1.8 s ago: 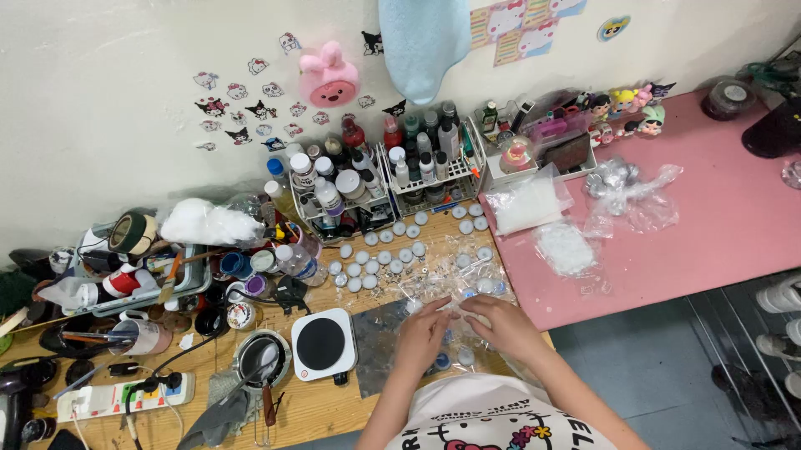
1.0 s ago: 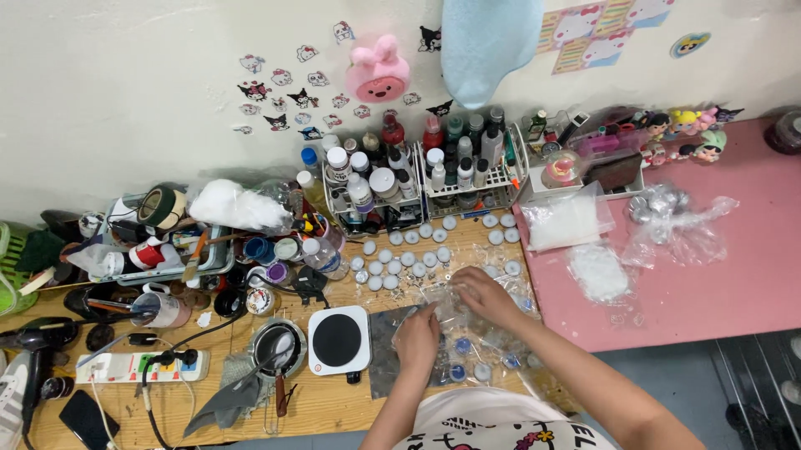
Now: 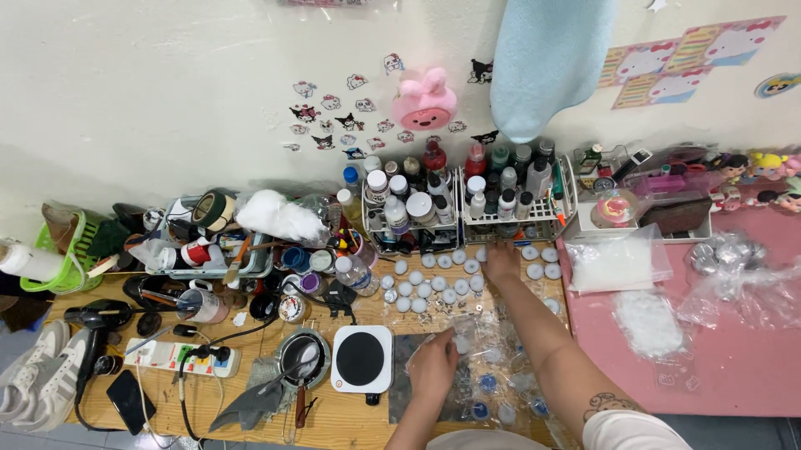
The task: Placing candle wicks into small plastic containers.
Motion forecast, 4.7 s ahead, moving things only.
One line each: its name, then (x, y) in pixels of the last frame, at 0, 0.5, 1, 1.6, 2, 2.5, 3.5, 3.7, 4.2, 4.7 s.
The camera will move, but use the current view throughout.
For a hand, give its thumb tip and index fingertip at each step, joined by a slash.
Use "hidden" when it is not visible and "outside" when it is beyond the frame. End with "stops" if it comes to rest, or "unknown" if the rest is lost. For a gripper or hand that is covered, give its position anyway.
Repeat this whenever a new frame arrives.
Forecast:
small clear plastic bag: (461, 335) (459, 332) (473, 338) (491, 346) (501, 353) (505, 370) (521, 397) (516, 395) (512, 386) (518, 403)
white tealight candle with wick: (482, 254) (492, 261) (486, 369) (499, 371) (508, 375) (509, 394) (524, 445) (520, 435) (513, 409) (520, 434)
left hand: (453, 346)/(451, 329) (453, 340)/(451, 321) (473, 362)/(474, 332) (490, 367)/(487, 337) (498, 374)/(500, 350) (516, 408)/(485, 352) (506, 376)/(508, 363) (503, 371)/(500, 361) (495, 371)/(496, 362) (521, 392)/(525, 377)
right hand: (482, 262)/(490, 243) (484, 269)/(501, 254) (487, 373)/(490, 348) (499, 371)/(503, 348) (516, 365)/(520, 350) (538, 368)/(534, 356) (517, 381)/(499, 374) (562, 380)/(522, 360) (544, 375)/(537, 363) (529, 385)/(524, 368)

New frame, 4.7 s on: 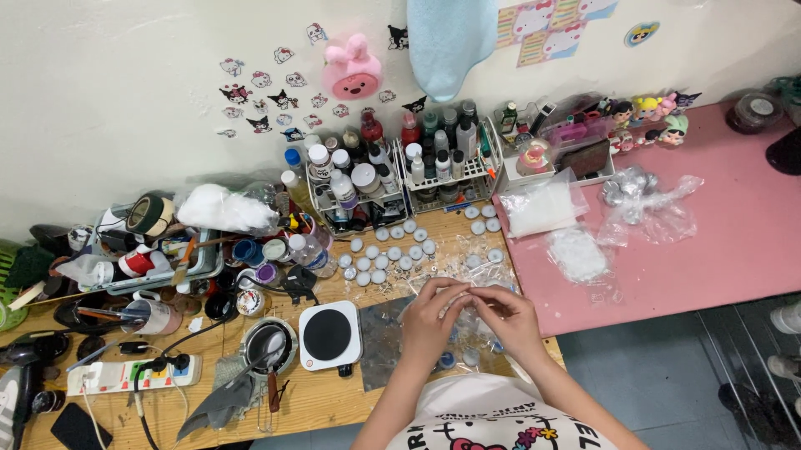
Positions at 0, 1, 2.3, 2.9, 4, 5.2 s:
small clear plastic bag: (468, 315) (462, 314) (475, 302) (469, 300) (475, 287) (451, 309)
white tealight candle with wick: (466, 320) (459, 314) (472, 313) (470, 318) (476, 293) (459, 324)
left hand: (467, 300)/(468, 286) (444, 285)/(443, 286) (365, 277)/(374, 276) (453, 287)/(455, 284) (462, 288)/(455, 277) (447, 296)/(453, 279)
right hand: (477, 304)/(471, 291) (472, 307)/(467, 297) (495, 294)/(491, 284) (497, 282)/(490, 267) (498, 286)/(494, 280) (471, 324)/(465, 316)

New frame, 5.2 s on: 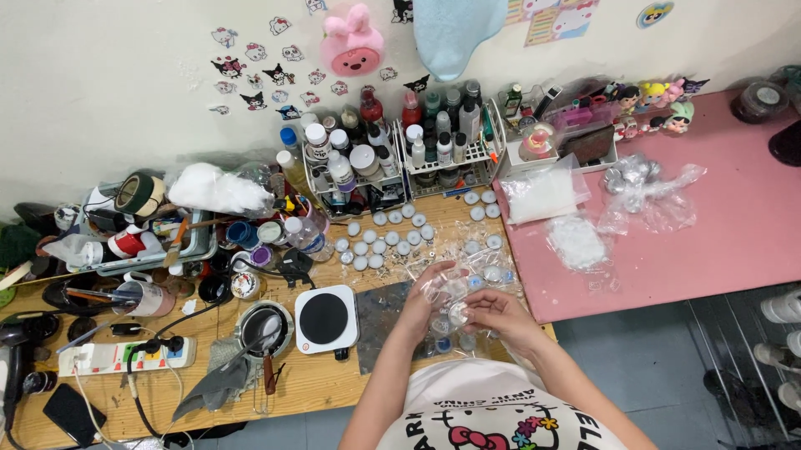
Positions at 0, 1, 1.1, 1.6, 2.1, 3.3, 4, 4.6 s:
small clear plastic bag: (451, 297) (464, 322) (466, 328) (443, 310) (413, 315) (416, 306) (415, 308) hidden
white tealight candle with wick: (458, 312) (469, 329) (471, 336) (441, 308) (413, 315) (416, 306) (415, 308) hidden
small clear plastic bag: (602, 281) (602, 281) (602, 281) (602, 281) (602, 281) (597, 270) (571, 272) (487, 289)
left hand: (447, 285)/(453, 267) (455, 323)/(462, 318) (459, 330)/(464, 330) (437, 310)/(434, 306) (410, 311)/(405, 307) (420, 322)/(418, 314) (488, 310)/(491, 304) (471, 293)/(471, 288)
right hand: (470, 313)/(463, 305) (475, 323)/(472, 297) (476, 329)/(475, 321) (472, 308)/(466, 305) (491, 321)/(486, 319) (584, 273)/(588, 261) (566, 272)/(567, 257) (495, 291)/(488, 283)

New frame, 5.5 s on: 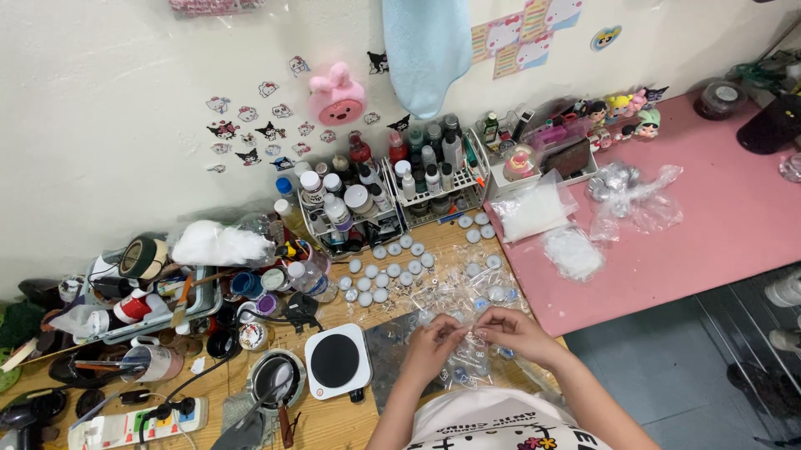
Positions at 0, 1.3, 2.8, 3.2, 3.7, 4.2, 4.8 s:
small clear plastic bag: (471, 334) (473, 336) (438, 304) (437, 300) (430, 302) (429, 293) (424, 279)
left hand: (463, 333)/(459, 330) (462, 334)/(466, 329) (441, 325)/(445, 306) (442, 331)/(447, 310) (437, 317)/(423, 300) (425, 306)/(419, 290) (424, 290)/(415, 279)
right hand: (483, 333)/(476, 331) (483, 327)/(470, 333) (456, 326)/(450, 306) (455, 324)/(447, 299) (452, 328)/(437, 310) (465, 242)/(476, 222) (453, 240)/(464, 226)

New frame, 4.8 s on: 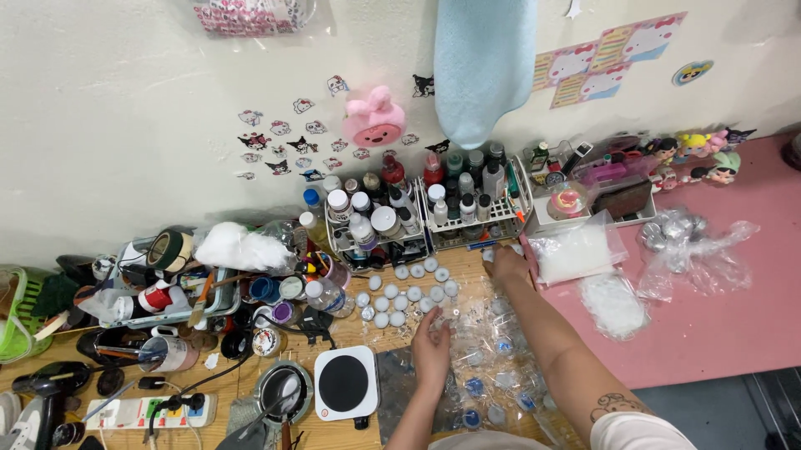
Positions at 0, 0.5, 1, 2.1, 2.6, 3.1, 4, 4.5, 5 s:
small clear plastic bag: (448, 316) (443, 319) (465, 328) (482, 339) (466, 351) (486, 369) (485, 400) (485, 406) (482, 407)
white tealight candle with wick: (488, 255) (478, 307) (472, 366) (484, 345) (470, 370) (487, 396) (481, 441) (486, 445) (481, 440)
left hand: (446, 323)/(438, 308) (444, 322)/(435, 306) (454, 340)/(451, 322) (483, 371)/(472, 339) (466, 377)/(430, 332) (477, 378)/(471, 371) (480, 394)/(485, 380) (478, 390)/(478, 376) (482, 394)/(484, 380)
right hand: (484, 265)/(498, 251) (475, 320)/(477, 290) (474, 374)/(475, 345) (499, 344)/(503, 342) (503, 362)/(496, 346) (510, 375)/(504, 354) (499, 382)/(492, 371) (498, 384)/(492, 378) (496, 389)/(488, 378)

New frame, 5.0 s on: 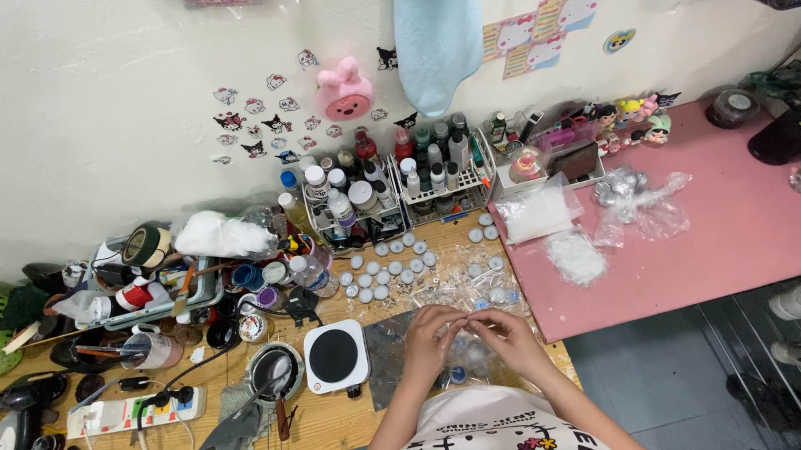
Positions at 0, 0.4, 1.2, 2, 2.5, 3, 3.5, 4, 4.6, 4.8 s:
small clear plastic bag: (466, 342) (463, 343) (459, 343) (455, 338) (454, 338) (478, 317) (470, 312) stops
white tealight candle with wick: (466, 355) (462, 354) (459, 353) (456, 345) (458, 358) (481, 332) (470, 329) stops
thin peel-off plastic strip: hidden hidden (436, 355) (436, 351) (398, 338) hidden hidden hidden hidden hidden
left hand: (464, 328)/(464, 315) (460, 324)/(459, 319) (459, 319)/(460, 318) (447, 310)/(445, 314) (399, 293)/(406, 297) (424, 299)/(418, 284) (455, 305)/(459, 293) (452, 300)/(449, 293) (456, 306)/(454, 298) (460, 307)/(451, 291)
right hand: (476, 328)/(469, 321) (473, 334)/(464, 325) (468, 334)/(460, 324) (460, 328)/(456, 324) (471, 325)/(470, 324) (498, 295)/(493, 293) (498, 296)/(491, 284) (498, 302)/(489, 287) (497, 309)/(486, 298) (496, 308)/(490, 295)

